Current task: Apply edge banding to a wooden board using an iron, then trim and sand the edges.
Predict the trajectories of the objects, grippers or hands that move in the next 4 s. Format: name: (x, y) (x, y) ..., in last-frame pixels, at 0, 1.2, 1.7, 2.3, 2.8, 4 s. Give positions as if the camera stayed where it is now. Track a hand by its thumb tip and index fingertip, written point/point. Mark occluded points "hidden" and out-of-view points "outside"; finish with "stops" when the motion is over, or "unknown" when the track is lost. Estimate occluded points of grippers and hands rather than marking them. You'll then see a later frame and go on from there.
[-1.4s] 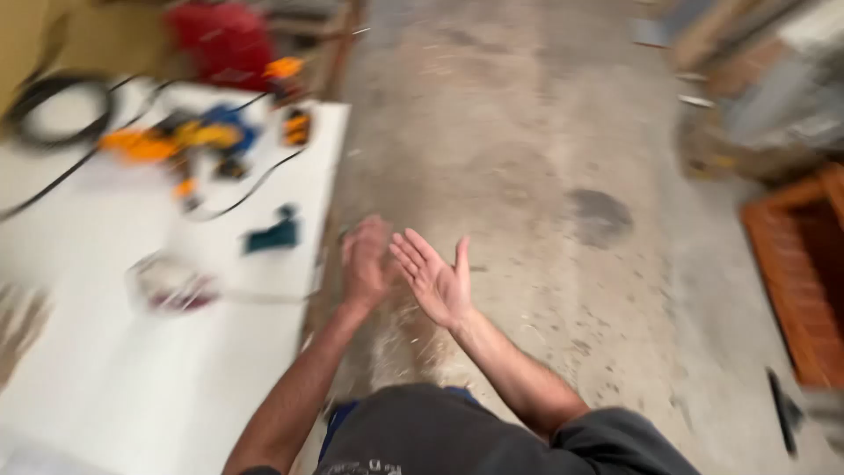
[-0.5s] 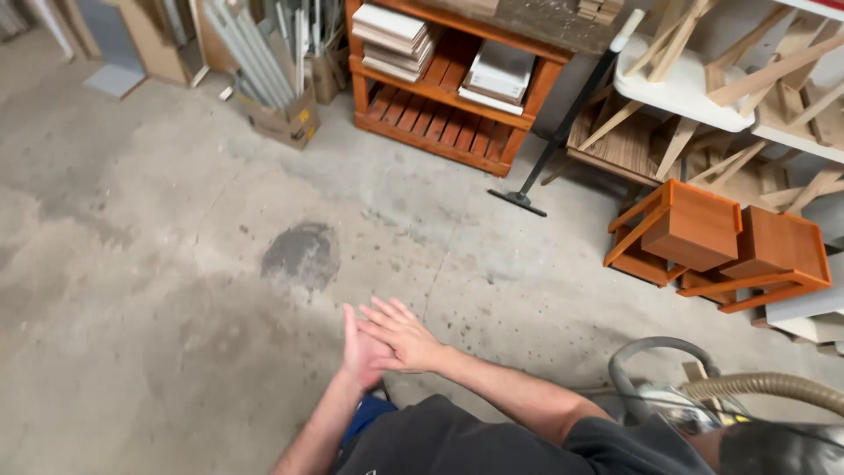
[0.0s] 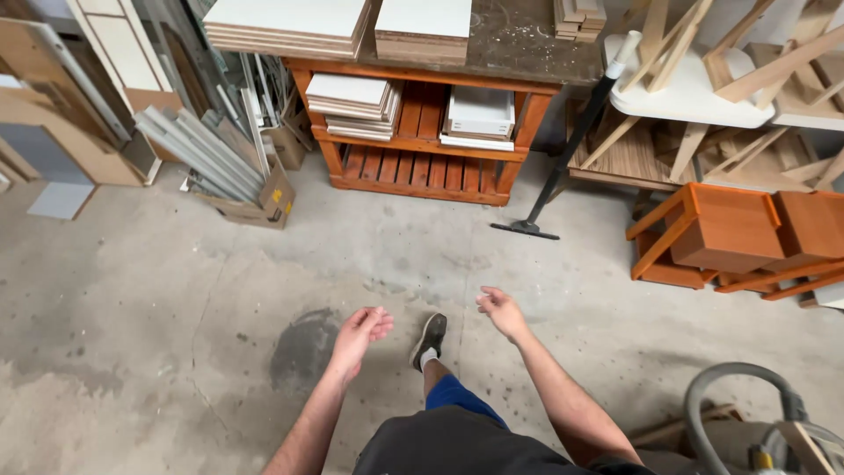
white square laminated board: (425, 16) outside outside outside (555, 220) outside
left hand: (379, 309)/(385, 313) (378, 23)/(370, 20) (377, 29)/(374, 46) (473, 33)/(489, 32) (542, 217)/(564, 228) outside
right hand: (478, 297)/(480, 289) (450, 32)/(468, 33) (459, 36)/(467, 55) (529, 125)/(527, 129) (473, 353)/(493, 381) outside

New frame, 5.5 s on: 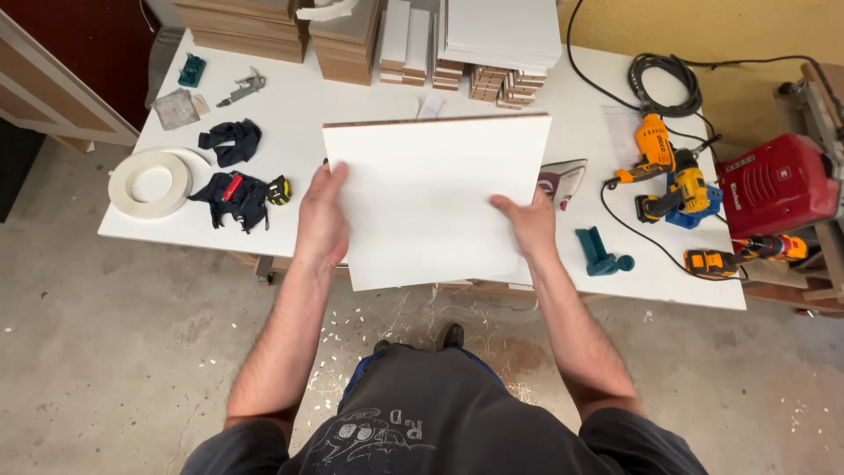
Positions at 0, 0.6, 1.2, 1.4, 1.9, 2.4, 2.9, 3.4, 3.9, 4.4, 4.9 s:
white square laminated board: (435, 201) (451, 185) (454, 168) (452, 180) (452, 181) (456, 176) (464, 165) (456, 174) stops
white edge banding strip: (384, 137) (384, 137) (384, 137) (384, 137) (384, 137) (384, 137) (395, 132) (399, 106) (474, 128) (475, 180) (471, 143)
left hand: (338, 152)/(336, 149) (375, 149)/(370, 135) (414, 161)/(395, 144) (422, 172)/(402, 158) (432, 175)/(411, 164) (364, 158)/(373, 147) (374, 137)/(374, 136) (384, 123)/(380, 119) (428, 134)/(431, 132) (420, 199)/(425, 178) (399, 163)/(401, 156)
right hand: (484, 197)/(509, 190) (502, 169)/(515, 170) (488, 176)/(503, 166) (489, 187)/(502, 179) (490, 183)/(500, 174) (514, 160)/(531, 128) (516, 160)/(549, 125) (537, 155)/(573, 121) (518, 107)/(526, 93) (533, 185)/(529, 181) (538, 139)/(533, 135)

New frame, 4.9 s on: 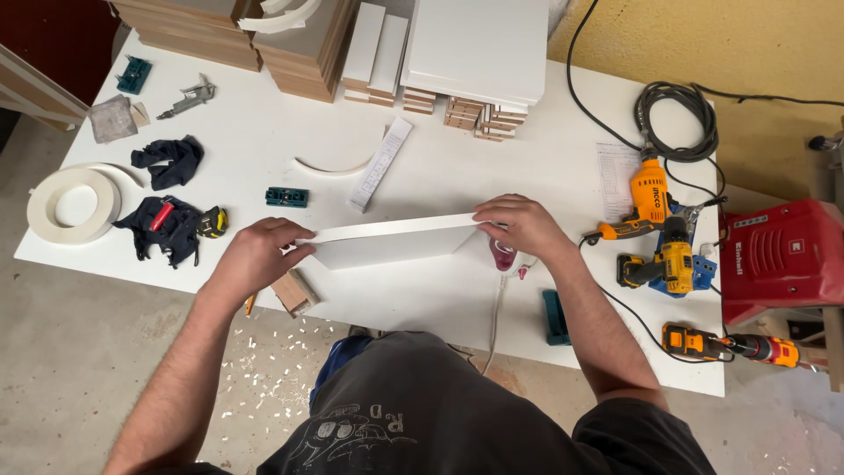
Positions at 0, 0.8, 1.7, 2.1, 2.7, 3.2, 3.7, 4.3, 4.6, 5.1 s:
white edge banding strip: (396, 227) (394, 229) (391, 228) (391, 232) (390, 230) (456, 202) (457, 215) (404, 227) (414, 226) (401, 226)
folded printed paper strip: (380, 164) (380, 164) (380, 164) (380, 164) (382, 167) (358, 213) (363, 224) (403, 225) (416, 223) (410, 224)
left hand: (307, 246)/(310, 238) (305, 247)/(312, 245) (301, 241)/(302, 246) (326, 208)/(327, 201) (341, 174)/(344, 166) (289, 206)/(287, 202) (291, 203)/(260, 200) (386, 236)/(391, 235) (403, 234)/(409, 233) (392, 237)/(400, 235)
right hand: (479, 224)/(473, 220) (481, 228)/(475, 223) (480, 229)/(477, 223) (474, 230)/(473, 224) (475, 228)/(475, 224) (474, 211)/(472, 204) (475, 224)/(473, 216) (477, 229)/(474, 219) (482, 238)/(495, 208) (477, 225)/(473, 223)

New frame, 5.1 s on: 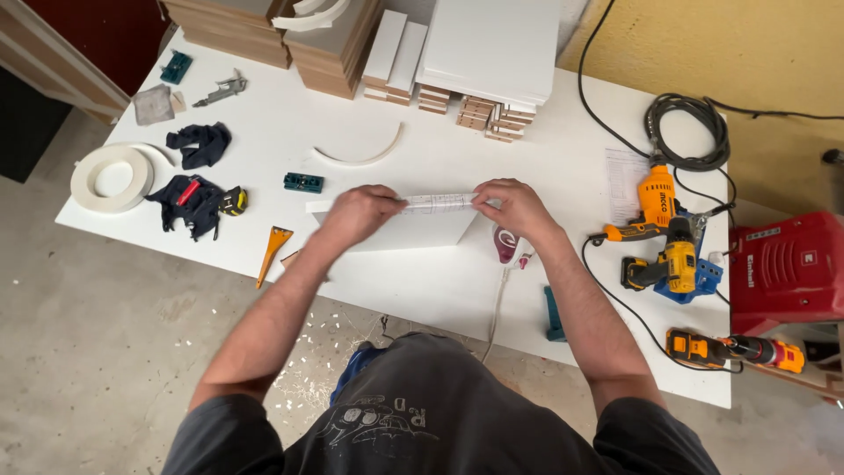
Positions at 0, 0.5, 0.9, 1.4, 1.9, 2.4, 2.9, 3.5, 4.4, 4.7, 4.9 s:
white square laminated board: (415, 228) (415, 228) (415, 228) (415, 228) (415, 228) (415, 228) (415, 228) (395, 233) stops
white edge banding strip: (406, 203) (400, 206) (317, 204) (321, 203) (317, 205) (320, 206) (315, 206) (326, 209) stops
folded printed paper strip: (415, 203) (404, 206) (434, 201) (435, 200) (430, 200) (431, 202) (407, 207) (389, 208) stops
purple and white clothes iron: (510, 245) (510, 245) (510, 245) (521, 241) (548, 188) (508, 187) (485, 189) (418, 192) (430, 193) (484, 192) (509, 193)
left hand: (397, 212)/(405, 211) (353, 221)/(359, 210) (427, 208)/(429, 209) (426, 206)/(429, 206) (424, 207)/(427, 208) (426, 206)/(428, 208) (392, 215)/(392, 198) (356, 230)/(332, 184) (354, 225)/(330, 192) stops
right hand: (479, 207)/(475, 205) (478, 210)/(477, 206) (495, 205)/(491, 194) (500, 259)/(511, 255) (548, 179)/(576, 181) (495, 178)/(526, 169) (468, 179)/(499, 170) (400, 184)/(438, 173) (413, 183)/(450, 172) (471, 184)/(504, 173) (497, 184)/(530, 172)

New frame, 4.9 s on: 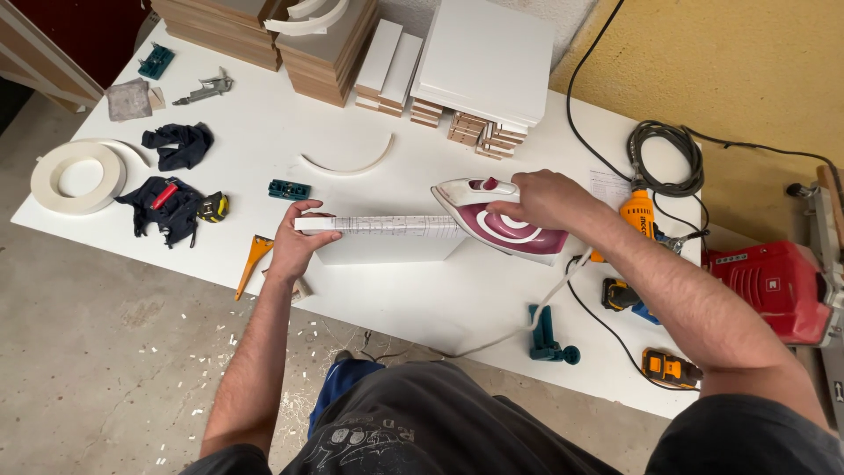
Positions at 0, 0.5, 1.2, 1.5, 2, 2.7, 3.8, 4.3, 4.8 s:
white square laminated board: (382, 245) (378, 247) (364, 256) (366, 255) (383, 246) (379, 249) (346, 260) (353, 259) (361, 253)
purple and white clothes iron: (500, 218) (451, 218) (361, 217) (373, 217) (487, 218) (462, 222) (312, 220) (309, 219) (343, 214)
left hand: (335, 240)/(312, 205) (337, 241)/(314, 209) (347, 241)/(335, 222) (346, 241)/(333, 225) (346, 242)/(333, 226) (325, 238)/(310, 227) (326, 241)/(316, 222) (328, 242)/(319, 223) (328, 240)/(312, 230)
right hand: (489, 208)/(521, 197) (435, 209)/(468, 196) (341, 206)/(383, 191) (353, 207)/(395, 192) (475, 209)/(508, 198) (448, 207)/(480, 196) (289, 212)/(337, 195) (286, 212)/(331, 193) (325, 207)/(367, 193)

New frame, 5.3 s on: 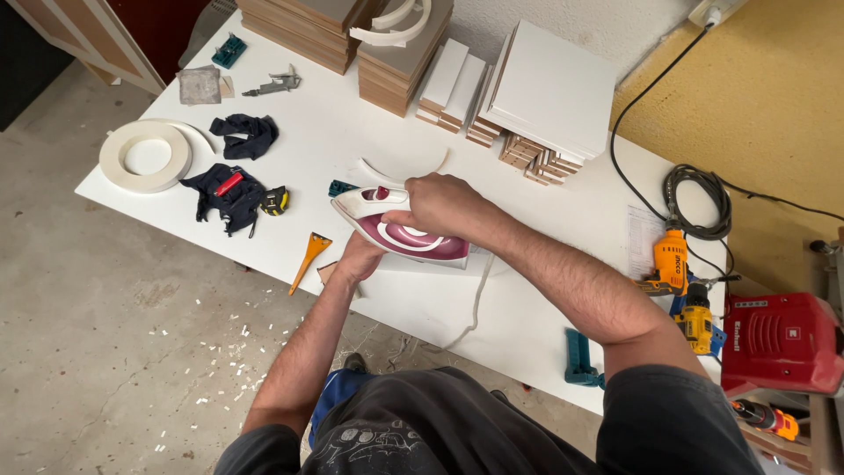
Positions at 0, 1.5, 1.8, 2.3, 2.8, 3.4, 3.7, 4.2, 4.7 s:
white square laminated board: (415, 268) (427, 264) (441, 263) (453, 260) (456, 256) stops
folded printed paper strip: (479, 237) (479, 237) (479, 237) (479, 237) (479, 237) (479, 237) (479, 237) (479, 237) (513, 219)
purple and white clothes iron: (402, 224) (442, 228) (484, 235) (557, 245) (619, 242) (594, 256) (570, 271) stops
left hand: (410, 245)/(399, 207) (408, 253)/(396, 226) (405, 250)/(397, 234) (424, 254)/(414, 235) (418, 252)/(409, 234) (398, 250)/(385, 214) (383, 251)/(372, 224) (344, 274)/(318, 270) (345, 272)/(325, 255)
right hand: (384, 218)/(416, 203) (419, 220)/(451, 207) (460, 224)/(483, 212) (530, 233)/(546, 220) (613, 229)/(621, 231) (567, 273)/(582, 265) (544, 286)/(560, 280) (538, 285)/(537, 292) (580, 227)/(583, 240)

